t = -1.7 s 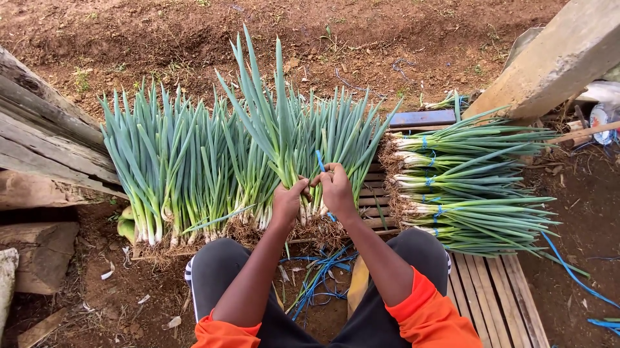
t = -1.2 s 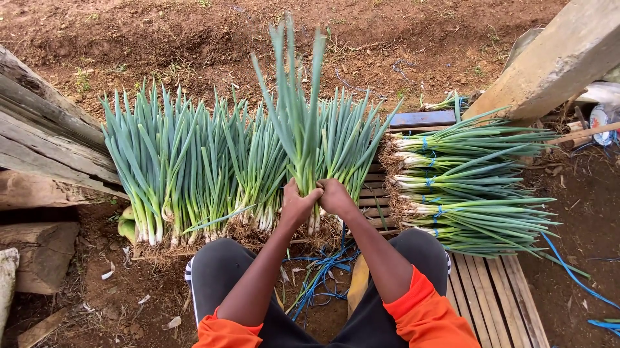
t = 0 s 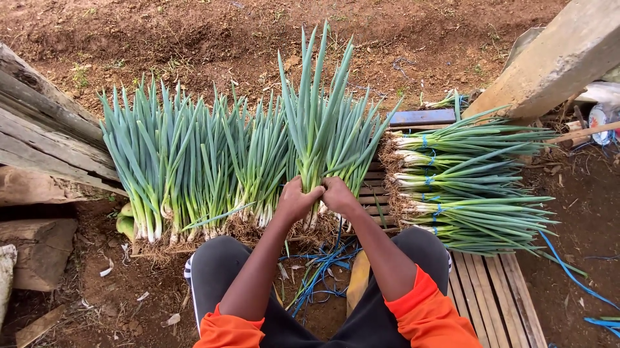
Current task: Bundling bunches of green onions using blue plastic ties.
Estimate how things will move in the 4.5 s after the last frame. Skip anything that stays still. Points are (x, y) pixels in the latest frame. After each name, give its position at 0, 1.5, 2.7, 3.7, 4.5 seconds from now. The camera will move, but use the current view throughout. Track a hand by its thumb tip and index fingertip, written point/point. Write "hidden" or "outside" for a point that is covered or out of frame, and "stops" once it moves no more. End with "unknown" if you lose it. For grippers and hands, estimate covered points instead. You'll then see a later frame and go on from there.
bunch of green onions: (311, 145) (311, 161) (308, 157) (259, 159) (253, 168)
blue plastic tie: (339, 224) hidden hidden (359, 170) (352, 171)
left hand: (327, 190)/(317, 190) (326, 189)/(310, 194) (330, 190)/(331, 202) (307, 179)/(310, 173) (303, 175)/(310, 175)
right hand: (319, 194)/(313, 198) (323, 185)/(325, 181) (332, 193)/(322, 169) (312, 185)/(306, 173) (306, 188)/(305, 181)

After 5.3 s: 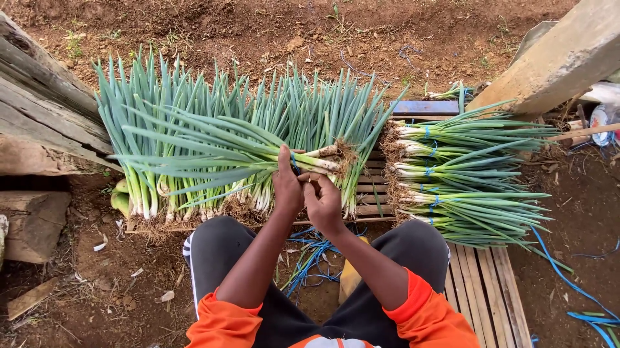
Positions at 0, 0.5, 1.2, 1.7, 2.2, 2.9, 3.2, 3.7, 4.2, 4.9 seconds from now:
bunch of green onions: (254, 153) (266, 136) (290, 137) (299, 138) (306, 144) (325, 152) (325, 160) (323, 168) (320, 173) (319, 173)
blue plastic tie: (294, 162) (295, 163) hidden hidden hidden (328, 174) (329, 175) hidden hidden hidden
left hand: (282, 148)/(305, 155) (288, 145)/(307, 158) (319, 164)/(316, 175) (329, 167)/(309, 192) (330, 166)/(314, 185) (320, 161)/(314, 186) (322, 162)/(312, 187) (325, 171)/(312, 187) (321, 180)/(310, 190) (321, 175)/(309, 184)
right hand: (307, 187)/(298, 182) (323, 173)/(315, 157) (326, 175)/(323, 174) (331, 178)/(329, 180) (333, 177)/(331, 178) (334, 181)/(333, 186) (332, 183)/(330, 185) (327, 196)/(324, 191) (331, 194)/(329, 197) (326, 176)/(321, 175)

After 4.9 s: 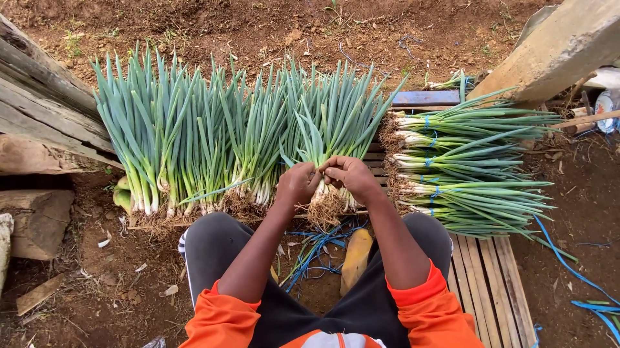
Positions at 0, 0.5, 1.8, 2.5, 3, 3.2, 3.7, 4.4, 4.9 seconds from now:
bunch of green onions: (320, 169) (314, 174) (320, 173) (316, 178) stops
blue plastic tie: hidden (328, 174) (321, 151) (302, 157) (305, 160) (307, 161) (310, 164) (317, 168) (319, 167)
left hand: (322, 171)/(310, 180) (314, 159)/(304, 175) (326, 163)/(309, 176) (323, 162)/(305, 178) (317, 157)/(300, 177) (318, 160)/(300, 179) (318, 173)/(307, 172) (312, 182)/(308, 176) (312, 180)/(308, 176)
right hand: (326, 171)/(321, 170) (325, 172)/(317, 163) (328, 157)/(325, 162) (316, 167)/(314, 173) (306, 173)/(306, 174) (303, 177)/(304, 176) (313, 174)/(311, 179) (315, 176)/(314, 182) (319, 175)/(318, 181)

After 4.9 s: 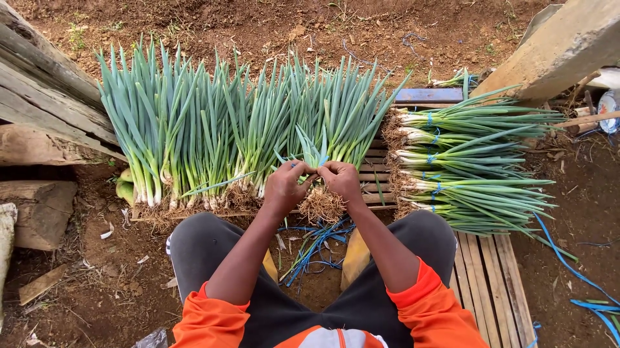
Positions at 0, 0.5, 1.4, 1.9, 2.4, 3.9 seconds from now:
blue plastic tie: (321, 163) (322, 164) (320, 176) (317, 177) stops
left hand: (314, 176)/(310, 173) (315, 177)/(311, 178) (314, 177)/(315, 176) (312, 177)/(313, 181) (310, 176)/(312, 181) (296, 172)/(296, 164)
right hand: (320, 171)/(319, 177) (322, 170)/(321, 175) (324, 172)/(324, 159) (324, 180)/(319, 176) (322, 184)/(319, 182) (329, 173)/(328, 186)

